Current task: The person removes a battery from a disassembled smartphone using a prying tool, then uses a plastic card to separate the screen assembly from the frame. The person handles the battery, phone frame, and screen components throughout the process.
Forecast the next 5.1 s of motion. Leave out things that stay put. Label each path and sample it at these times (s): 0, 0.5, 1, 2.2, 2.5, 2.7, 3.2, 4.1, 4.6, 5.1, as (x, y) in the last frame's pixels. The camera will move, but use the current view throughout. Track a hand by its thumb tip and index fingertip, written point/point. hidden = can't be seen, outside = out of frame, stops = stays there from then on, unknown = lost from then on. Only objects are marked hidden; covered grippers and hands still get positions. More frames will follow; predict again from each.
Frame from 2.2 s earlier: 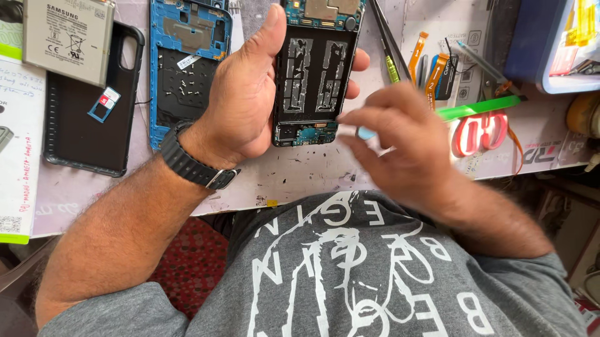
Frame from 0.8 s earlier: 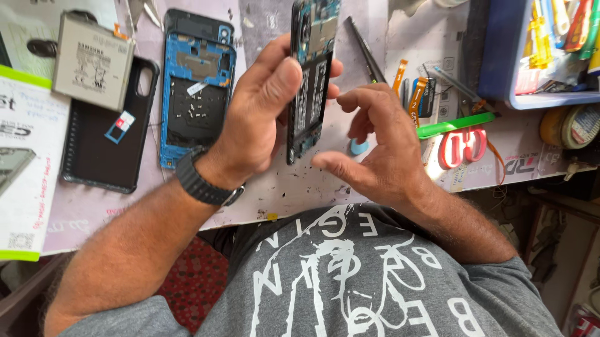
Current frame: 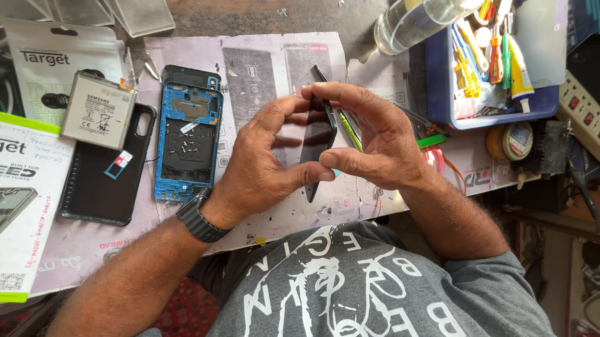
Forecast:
black smartphone screen and frame assembly: (320, 142) (316, 149) (330, 179) (325, 195) (326, 194) (324, 192) (322, 192) (322, 193) (326, 160) (315, 149)
left hand: (333, 178)/(315, 96) (317, 165)/(322, 139) (319, 165)/(316, 148) (306, 167)/(303, 159) (303, 166)/(301, 157) (299, 165)/(297, 156) (303, 170)/(296, 157) (309, 185)/(301, 146) (321, 184)/(314, 105) (302, 135)/(333, 120)
right hand: (328, 165)/(326, 94) (328, 160)/(316, 85) (337, 168)/(309, 119) (328, 178)/(305, 140) (326, 177)/(302, 141) (326, 176)/(305, 144) (324, 177)/(300, 139) (329, 183)/(305, 142) (326, 202)/(351, 120) (347, 154)/(319, 110)

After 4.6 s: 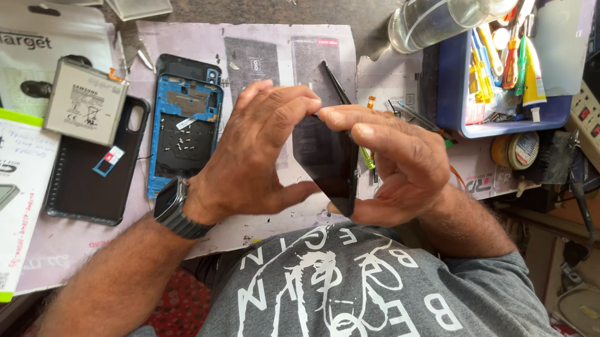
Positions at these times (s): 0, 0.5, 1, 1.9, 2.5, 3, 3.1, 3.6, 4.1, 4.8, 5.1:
black smartphone screen and frame assembly: (328, 161) (316, 147) (315, 130) (310, 133) (311, 142) (306, 131) (304, 130) (301, 132) (298, 131) (300, 147) (296, 146)
left hand: (321, 183)/(317, 103) (304, 132)/(336, 118) (306, 138)/(337, 118) (329, 197)/(338, 191) (326, 192)/(333, 193) (332, 190)/(342, 196) (333, 189)/(344, 196) (334, 196)/(339, 202) (329, 194)/(341, 203) (333, 199)/(336, 212) (331, 200)/(334, 212)
right hand: (327, 203)/(358, 124) (350, 153)/(321, 106) (340, 172)/(313, 123) (331, 164)/(298, 113) (338, 167)/(297, 125) (336, 180)/(295, 140) (336, 185)/(297, 140) (336, 182)/(293, 146) (331, 189)/(293, 146) (337, 191)/(294, 141) (334, 198)/(295, 142)

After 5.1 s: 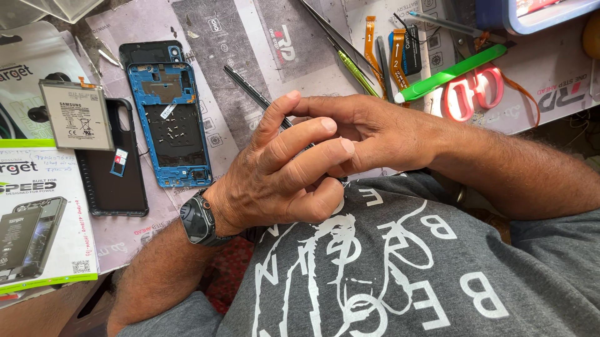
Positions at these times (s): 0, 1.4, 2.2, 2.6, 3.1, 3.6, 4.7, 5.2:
black smartphone screen and frame assembly: (281, 118) (280, 93) (272, 102) (269, 104) (269, 104) (269, 102) (263, 110) (265, 108)
left hand: (335, 169)/(330, 187) (304, 136)/(235, 46) (301, 130)/(220, 44) (291, 128)/(224, 52) (295, 133)/(213, 49) (294, 131)/(216, 52) (278, 133)/(211, 62) (283, 130)/(207, 61)
right hand: (333, 168)/(288, 110) (329, 160)/(278, 81) (328, 160)/(275, 92) (323, 158)/(274, 95) (322, 163)/(274, 95) (328, 158)/(273, 91) (327, 158)/(281, 104) (337, 154)/(282, 98)

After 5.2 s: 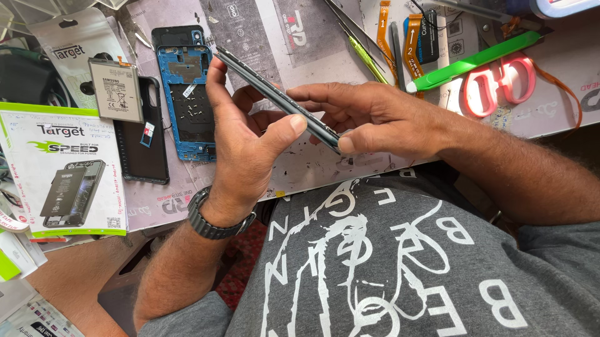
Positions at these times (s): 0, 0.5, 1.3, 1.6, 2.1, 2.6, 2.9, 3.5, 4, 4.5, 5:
black smartphone screen and frame assembly: (277, 100) (285, 104) (292, 116) (307, 124) (312, 137) (316, 138) (310, 140) (314, 132) (313, 133) (305, 131) (275, 92)
left hand: (294, 123)/(226, 54) (309, 131)/(222, 51) (320, 147)/(223, 53) (333, 163)/(246, 56) (341, 172)/(275, 63) (342, 177)/(284, 65) (354, 174)/(276, 64) (346, 167)/(273, 64) (346, 165)/(279, 75) (343, 163)/(282, 97) (320, 125)/(240, 52)
right hand: (346, 149)/(295, 92) (354, 157)/(297, 95) (345, 171)/(297, 102) (335, 144)/(302, 55) (335, 144)/(291, 79) (335, 151)/(309, 100) (337, 161)/(307, 106) (348, 164)/(319, 57) (348, 167)/(320, 61) (342, 172)/(314, 64) (434, 62)/(438, 45)

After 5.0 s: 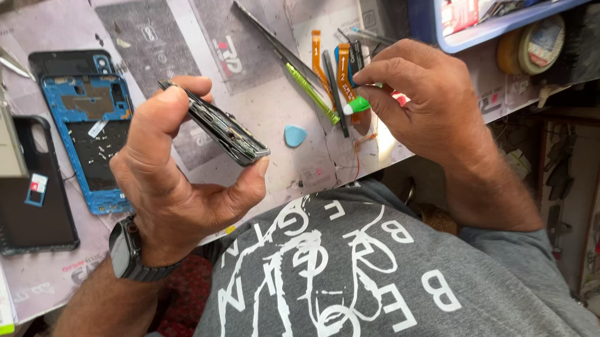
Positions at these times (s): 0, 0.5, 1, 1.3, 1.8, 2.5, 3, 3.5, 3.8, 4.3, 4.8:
black smartphone screen and frame assembly: (216, 126) (221, 126) (227, 131) (228, 129) (241, 146) (248, 144) (243, 144) (241, 136) (242, 131) (204, 114) (211, 117)
thin black and blue prying card: (352, 62) (352, 62) (348, 69) (328, 87) (445, 108) (320, 244) (246, 303) (256, 257) (245, 250) (257, 229) (242, 196)
left hand: (265, 153)/(174, 90) (265, 154)/(183, 91) (270, 156)/(192, 103) (269, 146)/(190, 99) (278, 165)/(203, 113) (280, 159)/(217, 115) (278, 159)/(218, 113) (276, 150)/(208, 105) (273, 146)/(207, 106) (246, 127)/(141, 66) (252, 131)/(152, 72)
right hand: (358, 87)/(360, 73) (448, 35)/(455, 24) (342, 91)/(352, 58) (336, 101)/(341, 62) (392, 87)/(436, 49) (314, 153)/(357, 132) (281, 170)/(287, 162) (275, 148)/(258, 133) (266, 149)/(260, 137) (278, 138)/(268, 119) (249, 103)/(235, 83)

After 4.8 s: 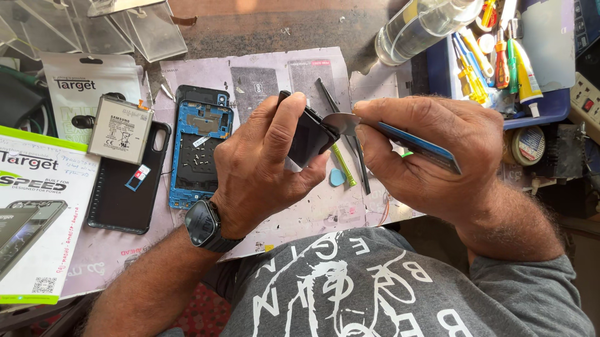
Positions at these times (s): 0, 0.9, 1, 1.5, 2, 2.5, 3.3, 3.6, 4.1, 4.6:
black smartphone screen and frame assembly: (309, 133) (305, 130) (306, 128) (303, 126) (301, 131) (294, 125) (294, 118) (286, 118) (274, 124) (267, 119)
thin black and blue prying card: (398, 138) (389, 152) (392, 151) (394, 156) (379, 159) (364, 154) (354, 163) (351, 162) (345, 161) (340, 164)
left hand: (325, 152)/(297, 95) (325, 149)/(290, 89) (327, 147)/(290, 88) (324, 146)/(286, 85) (328, 146)/(282, 85) (324, 143)/(273, 77) (320, 144)/(268, 83) (309, 139)/(256, 87) (301, 137)/(240, 94) (294, 133)/(238, 90)
right hand: (359, 120)/(362, 105) (351, 130)/(359, 119) (349, 127)/(359, 115) (351, 134)/(362, 121) (340, 135)/(347, 121) (325, 140)/(335, 128) (323, 153)/(325, 132) (326, 149)/(323, 134) (319, 152)/(326, 142) (318, 155)/(322, 147)

